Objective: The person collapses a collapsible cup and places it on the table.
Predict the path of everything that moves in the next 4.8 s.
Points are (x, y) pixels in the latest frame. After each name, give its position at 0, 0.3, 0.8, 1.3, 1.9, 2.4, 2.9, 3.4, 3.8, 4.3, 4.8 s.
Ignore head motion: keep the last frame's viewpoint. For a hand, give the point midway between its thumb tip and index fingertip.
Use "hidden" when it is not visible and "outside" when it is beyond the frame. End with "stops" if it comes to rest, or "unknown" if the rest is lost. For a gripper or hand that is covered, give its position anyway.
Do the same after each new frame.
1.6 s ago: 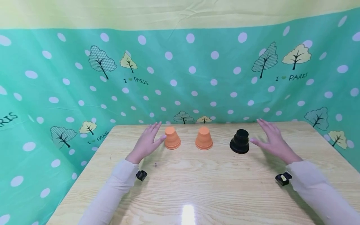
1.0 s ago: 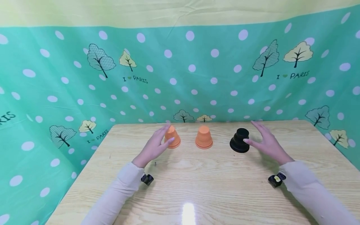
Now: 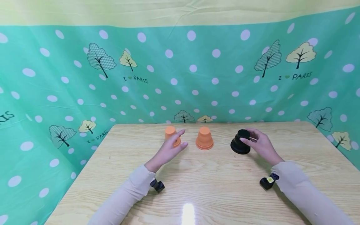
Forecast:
black collapsible cup: (241, 142) (240, 142) (233, 142) (221, 144) (212, 146) (208, 146) stops
left hand: (185, 136) (187, 136) (193, 138) (197, 137) (201, 134) (203, 135) stops
right hand: (243, 134) (241, 135) (233, 136) (223, 141) (213, 146) (209, 148) (206, 150) (205, 150) (213, 142) (213, 134) (209, 136)

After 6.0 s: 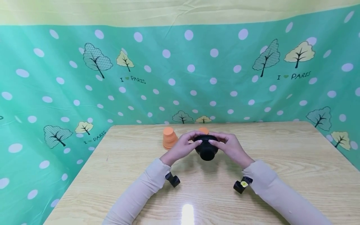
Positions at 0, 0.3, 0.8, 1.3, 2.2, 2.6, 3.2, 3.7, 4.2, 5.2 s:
black collapsible cup: (206, 147) (207, 145) (211, 140) (211, 139) (207, 140) (206, 145) (205, 148) (206, 148) (207, 145) (205, 145)
right hand: (207, 138) (208, 137) (214, 133) (214, 133) (212, 136) (210, 137) (203, 140) (205, 141) (209, 138) (210, 139)

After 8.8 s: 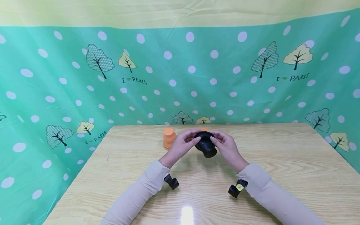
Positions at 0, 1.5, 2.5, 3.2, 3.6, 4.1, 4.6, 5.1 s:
left hand: (199, 135) (200, 137) (198, 136) (199, 136) (199, 136) (202, 142) stops

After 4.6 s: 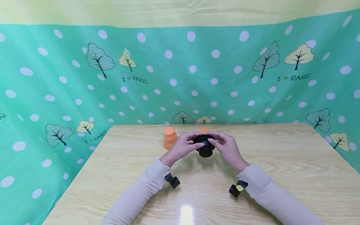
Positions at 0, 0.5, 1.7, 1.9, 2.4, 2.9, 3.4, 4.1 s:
black collapsible cup: (205, 145) (204, 144) (204, 144) (204, 144) (205, 142) (206, 138) (206, 138) (204, 144)
left hand: (203, 142) (203, 141) (202, 140) (202, 140) (201, 134) (200, 134) (200, 132) (201, 136)

